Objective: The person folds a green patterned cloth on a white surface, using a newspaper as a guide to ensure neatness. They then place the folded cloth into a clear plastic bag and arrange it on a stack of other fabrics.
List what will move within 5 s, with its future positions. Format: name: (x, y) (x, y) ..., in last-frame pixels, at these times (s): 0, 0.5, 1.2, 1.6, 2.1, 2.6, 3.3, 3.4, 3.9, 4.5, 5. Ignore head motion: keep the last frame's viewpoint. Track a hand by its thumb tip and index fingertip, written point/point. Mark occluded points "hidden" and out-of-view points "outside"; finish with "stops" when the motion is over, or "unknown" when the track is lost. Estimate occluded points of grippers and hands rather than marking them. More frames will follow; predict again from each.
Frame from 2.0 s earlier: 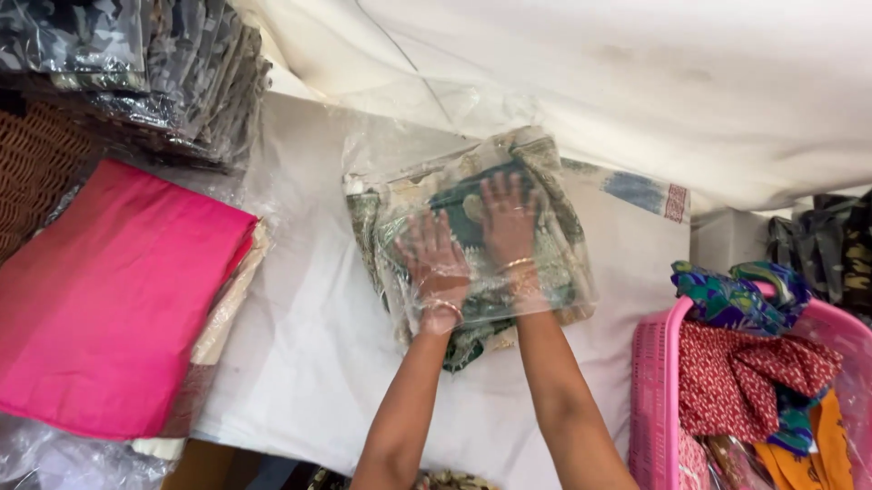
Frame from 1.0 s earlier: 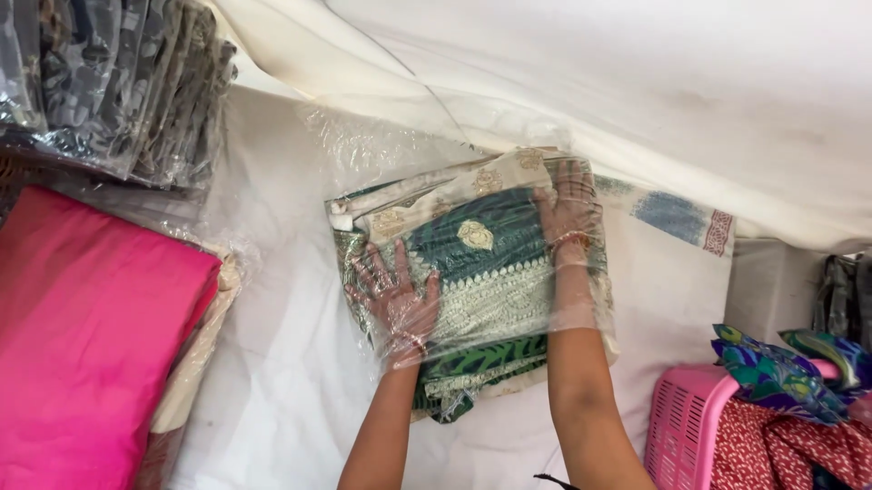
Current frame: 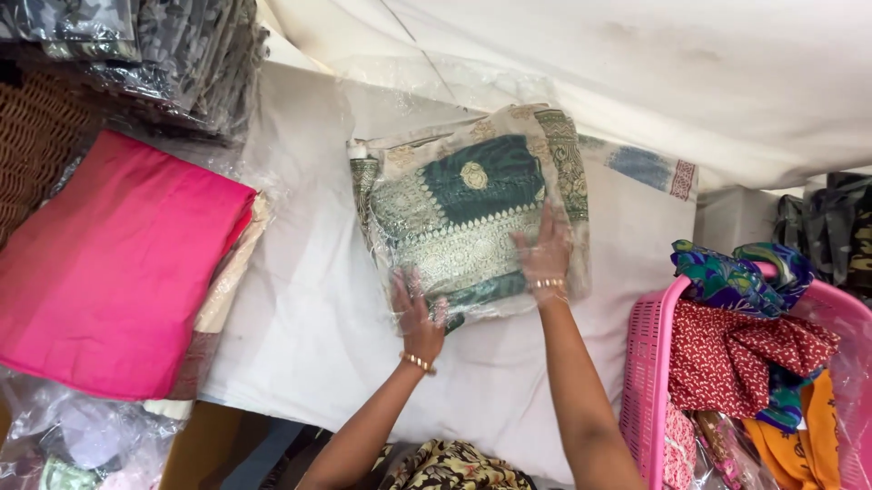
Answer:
green and gold patterned folded cloth: (466, 220) (475, 234) (482, 220) (473, 214) (484, 218) stops
left hand: (450, 302)/(430, 274) (454, 287)/(413, 248) (453, 311)/(411, 282) (453, 323)/(434, 293) (438, 276)/(447, 256) (432, 288)/(446, 267) (422, 286)/(438, 265) (431, 278)/(440, 259) (454, 292)/(448, 265) (405, 343)/(411, 327) (386, 305)/(405, 312)
right hand: (510, 231)/(550, 200) (529, 239)/(551, 211) (427, 182)/(427, 167) (428, 220)/(438, 176) (527, 248)/(553, 218) (558, 245)/(562, 215) (463, 324)/(454, 311) (452, 323)/(443, 308) (416, 291)/(417, 274) (503, 313)/(497, 295) (478, 304)/(461, 266)

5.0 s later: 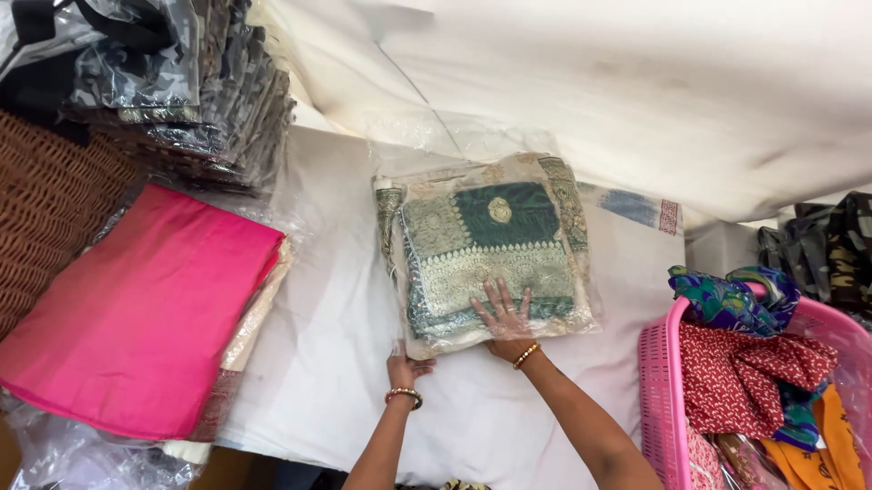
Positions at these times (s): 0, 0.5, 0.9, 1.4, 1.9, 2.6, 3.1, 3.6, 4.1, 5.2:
green and gold patterned folded cloth: (488, 252) (479, 227) (480, 229) (473, 249) (455, 251) (450, 256) (453, 259) (458, 259) (453, 257) (452, 248)
clear plastic bag: (481, 234) (480, 228) (482, 230) (480, 259) (460, 291) (455, 293) (458, 294) (459, 288) (457, 289) (452, 284)
left hand: (399, 337)/(418, 345) (433, 339)/(442, 340) (460, 330)/(467, 329) (445, 355)/(449, 369) (406, 409)/(410, 436) (463, 267)/(463, 245) (445, 252)/(440, 211) (443, 254)/(442, 215) (405, 425)/(393, 359) (407, 358)/(405, 329)
right hand: (489, 331)/(471, 293) (470, 305)/(459, 262) (475, 308)/(461, 265) (479, 340)/(458, 289) (447, 342)/(436, 291) (473, 276)/(477, 241) (477, 270)/(497, 235) (489, 262)/(511, 233) (406, 344)/(409, 300) (416, 284)/(416, 250)

